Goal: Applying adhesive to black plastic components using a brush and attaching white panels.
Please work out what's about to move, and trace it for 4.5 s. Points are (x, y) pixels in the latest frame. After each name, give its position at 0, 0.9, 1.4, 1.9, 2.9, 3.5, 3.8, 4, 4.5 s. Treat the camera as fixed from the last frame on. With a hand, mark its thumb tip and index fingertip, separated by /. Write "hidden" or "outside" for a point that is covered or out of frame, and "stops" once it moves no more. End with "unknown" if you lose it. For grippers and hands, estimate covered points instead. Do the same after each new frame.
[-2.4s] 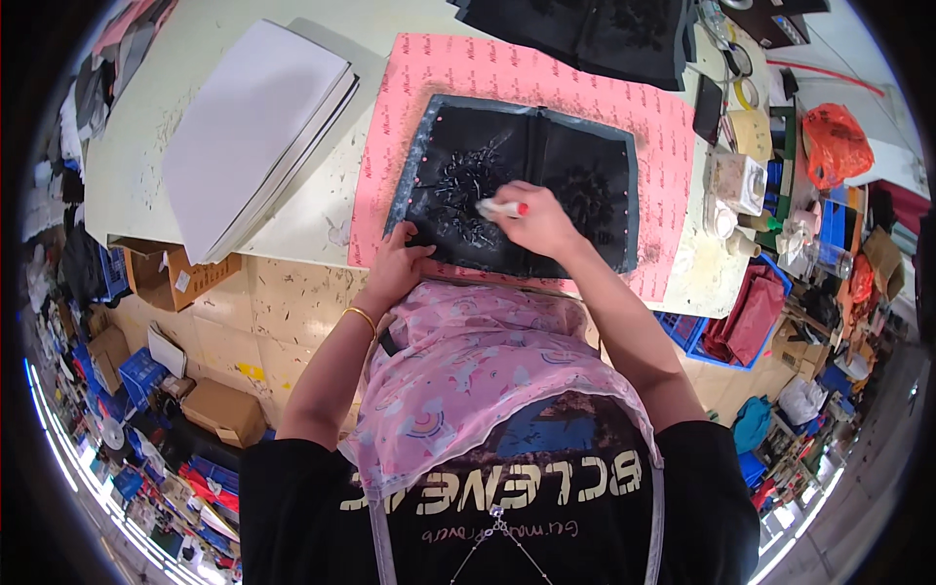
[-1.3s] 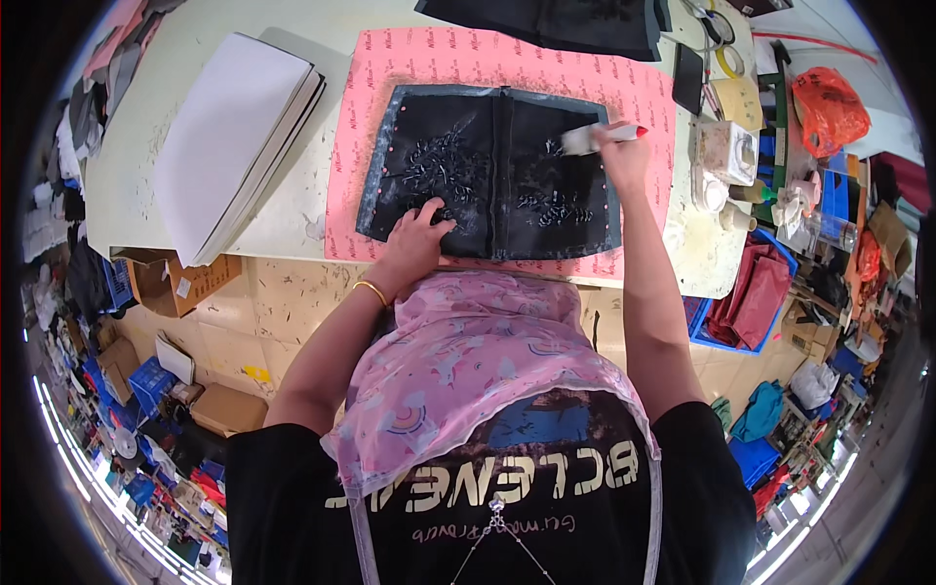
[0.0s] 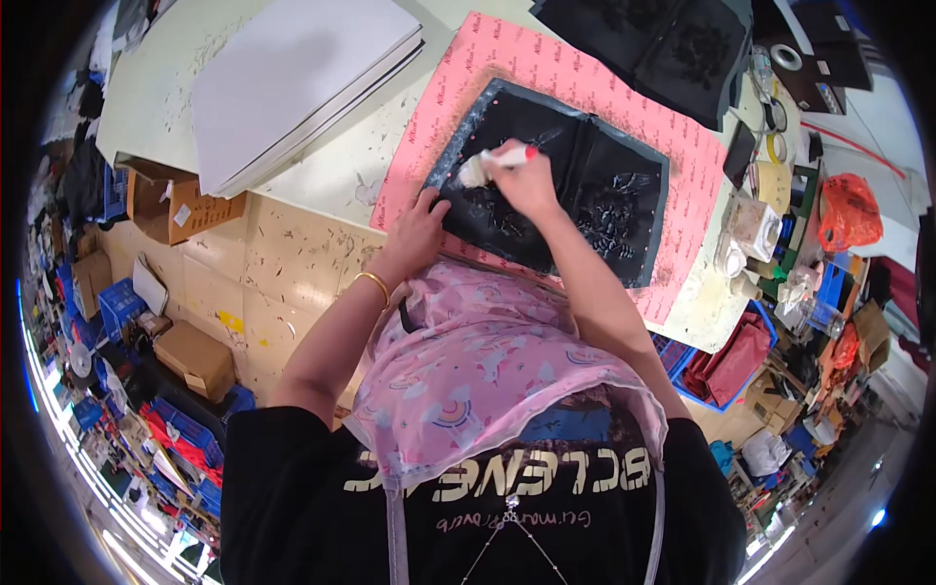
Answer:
white glue brush with red tip: (497, 162) (648, 239) (699, 268) (735, 292) (630, 208) (489, 56) (432, 16) outside (200, 173)
left hand: (437, 227)/(446, 205) (432, 232)/(441, 205) (412, 244)/(414, 222) (402, 272)/(402, 256) (491, 140)/(480, 113) (206, 170)/(198, 172) (228, 177)/(222, 175) (242, 177)/(222, 166) (272, 177)/(251, 171)
right hand: (493, 169)/(494, 160) (652, 241)/(654, 239) (744, 271)/(742, 277) (731, 285)/(736, 282) (634, 208)/(638, 186) (482, 63)/(487, 51) (421, 19)/(439, 5) outside (204, 174)/(201, 175)

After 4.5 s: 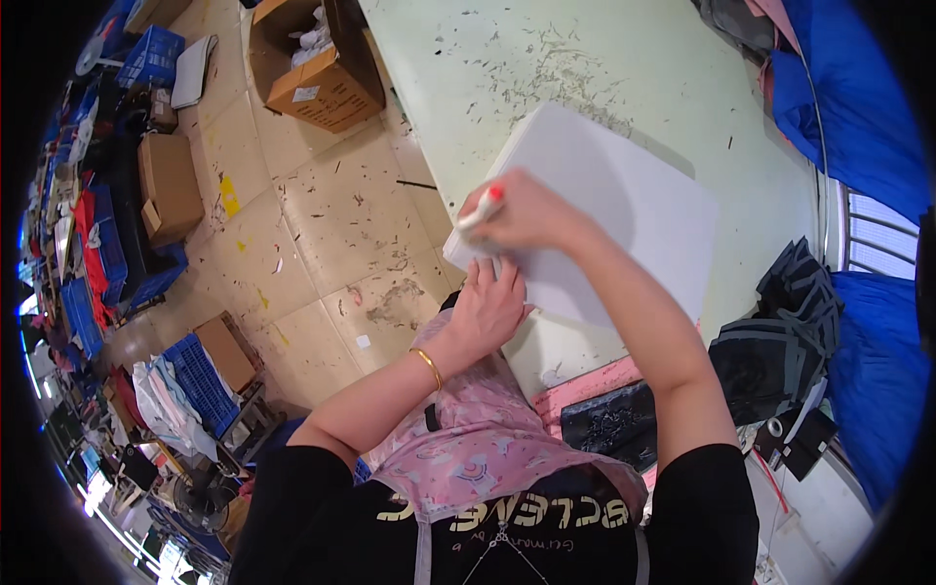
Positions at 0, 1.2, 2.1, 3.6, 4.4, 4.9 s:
white glue brush with red tip: (480, 212) (710, 354) (696, 332) (588, 465) (610, 467) (623, 475)
white panel: (592, 216) (592, 216) (592, 216) (592, 216) (625, 229) (656, 223)
left hand: (523, 302)/(510, 268) (672, 248)/(681, 231) (477, 238)/(519, 230) (578, 268)/(583, 251) (590, 288)/(585, 280) (621, 263)/(630, 257)
right hand: (488, 228)/(475, 213) (697, 346)/(702, 338) (677, 334)/(681, 323) (578, 467)/(607, 450) (604, 467)/(615, 462) (618, 468)/(628, 462)

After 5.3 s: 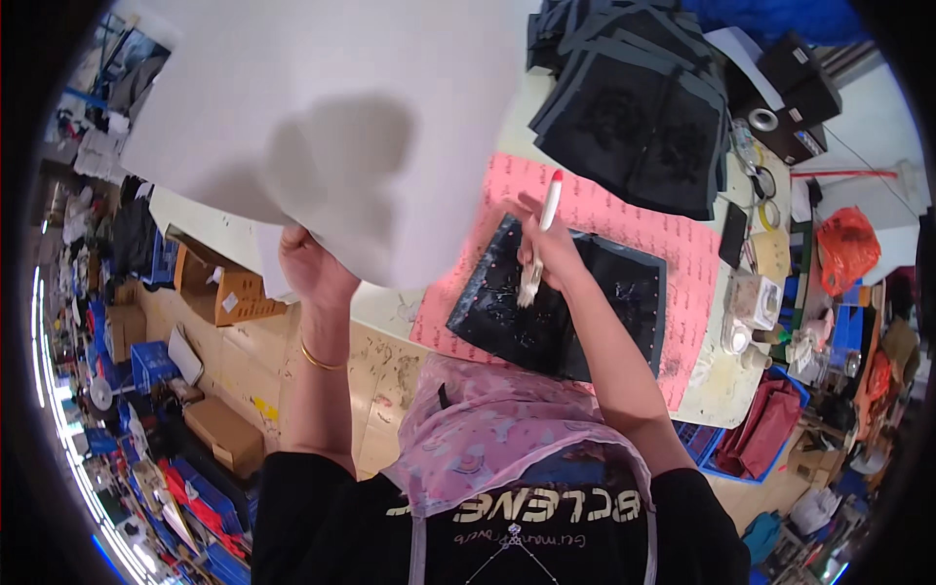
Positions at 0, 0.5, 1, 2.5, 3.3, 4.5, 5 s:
white glue brush with red tip: (543, 234) (614, 377) (693, 322) (662, 311) (660, 309) (655, 313) (642, 302)
white panel: (329, 117) (525, 334) (563, 308) stops
left hand: (304, 229)/(306, 199) (424, 287)/(402, 242) (475, 259)/(477, 254) (490, 256)/(510, 239) (507, 250)/(510, 227) unknown
right hand: (515, 233)/(519, 217) (589, 354)/(596, 350) (669, 322)/(675, 319) (650, 312)/(655, 295) (651, 312)/(655, 291) (647, 313)/(648, 296) (649, 305)/(638, 279)

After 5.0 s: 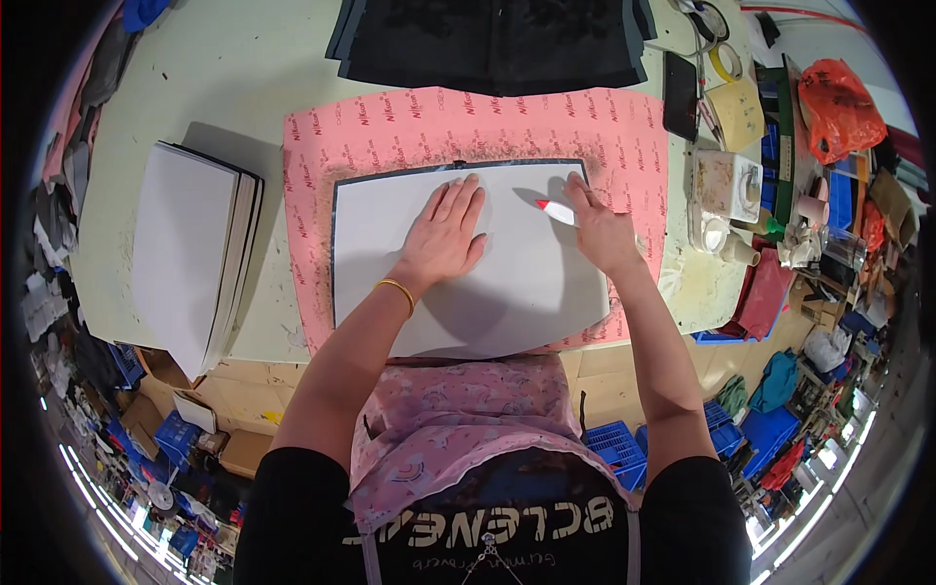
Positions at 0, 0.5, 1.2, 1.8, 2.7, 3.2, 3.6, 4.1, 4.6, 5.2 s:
white glue brush with red tip: (570, 218) (556, 215) (518, 213) (491, 216) (618, 328) (603, 304) (607, 310) (614, 313) (584, 341) (491, 229)
white panel: (468, 260) (464, 256) (465, 261) (465, 259) (491, 254) (480, 251) (476, 248) (476, 248) (473, 252) (468, 259)
right hand: (581, 218)/(557, 189) (577, 218)/(541, 183) (541, 221)/(510, 180) (508, 224)/(480, 180) (599, 312)/(597, 322) (582, 300)/(586, 309) (583, 309)/(591, 317) (589, 316)/(598, 315) (585, 338)/(586, 315) (509, 241)/(500, 203)

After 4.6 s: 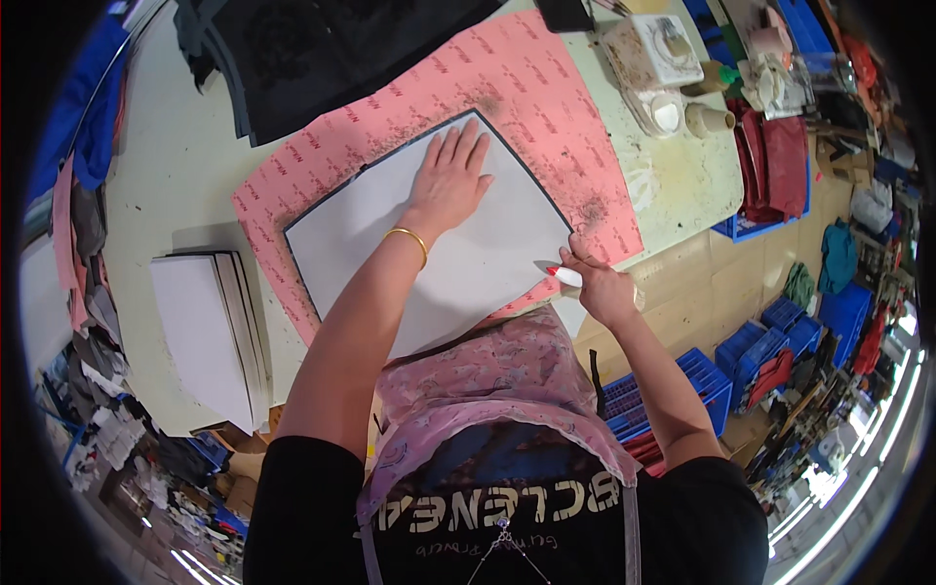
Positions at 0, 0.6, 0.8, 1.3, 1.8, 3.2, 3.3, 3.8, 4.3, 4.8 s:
white glue brush with red tip: (578, 282) (425, 210) (427, 208) (425, 338) (417, 331) (432, 188) (427, 199) (524, 162) (596, 213) (605, 211)
white panel: (424, 237) (426, 243) (429, 238) (415, 247) (402, 256) (431, 240) (429, 241) (426, 246) (432, 235) (429, 234)
left hand: (485, 175)/(483, 144) (414, 212)/(400, 182) (375, 229)/(355, 202) (324, 354)/(333, 348) (361, 349)/(364, 353) (403, 208)/(383, 180) (393, 213)/(367, 188) (361, 280)/(325, 261) (404, 305)/(369, 284) (436, 291)/(406, 262)
right hand: (578, 279)/(570, 255) (445, 214)/(424, 184) (432, 217)/(410, 183) (431, 329)/(394, 307) (419, 337)/(384, 327) (444, 199)/(418, 169) (438, 204)/(414, 175) (507, 183)/(513, 162) (586, 232)/(597, 229) (591, 226)/(596, 230)

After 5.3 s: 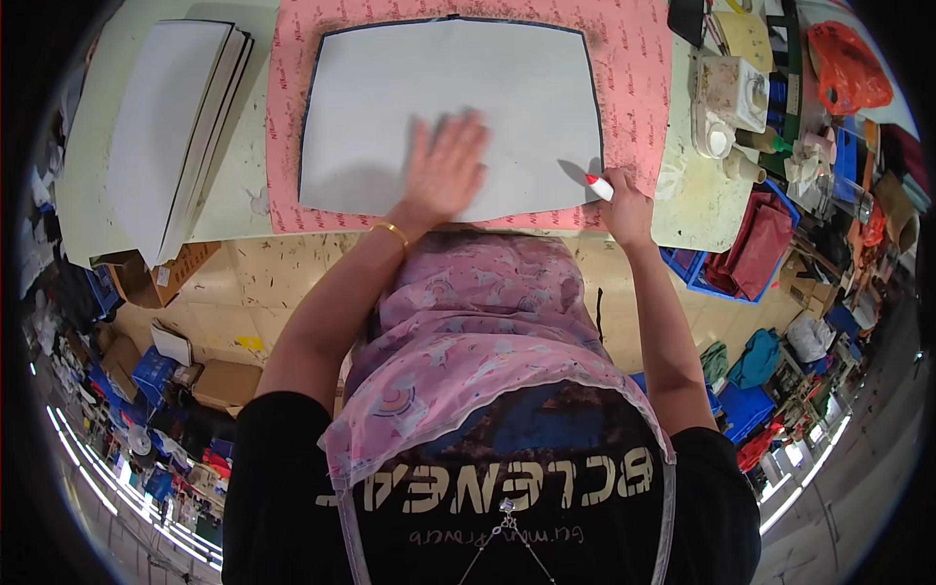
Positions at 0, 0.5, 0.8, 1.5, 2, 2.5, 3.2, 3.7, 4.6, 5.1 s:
white glue brush with red tip: (605, 192) (560, 234) (593, 232) (322, 143) (315, 95) outside outside outside (557, 24) (649, 42)
left hand: (470, 165)/(466, 124) (503, 188)/(502, 141) (416, 186)/(393, 138) (388, 181)/(380, 153) (392, 169)/(380, 148) (389, 159)/(386, 137) (415, 104)/(403, 65) (448, 92)/(439, 66) (535, 108)/(538, 83) (578, 155)/(582, 121)
right hand: (608, 196)/(608, 180) (567, 215)/(547, 196) (600, 224)/(579, 201) (325, 156)/(310, 145) (328, 110)/(306, 107) (320, 31)/(329, 24) (402, 9)/outside (476, 8)/outside (561, 28)/(563, 21) (622, 57)/(626, 51)

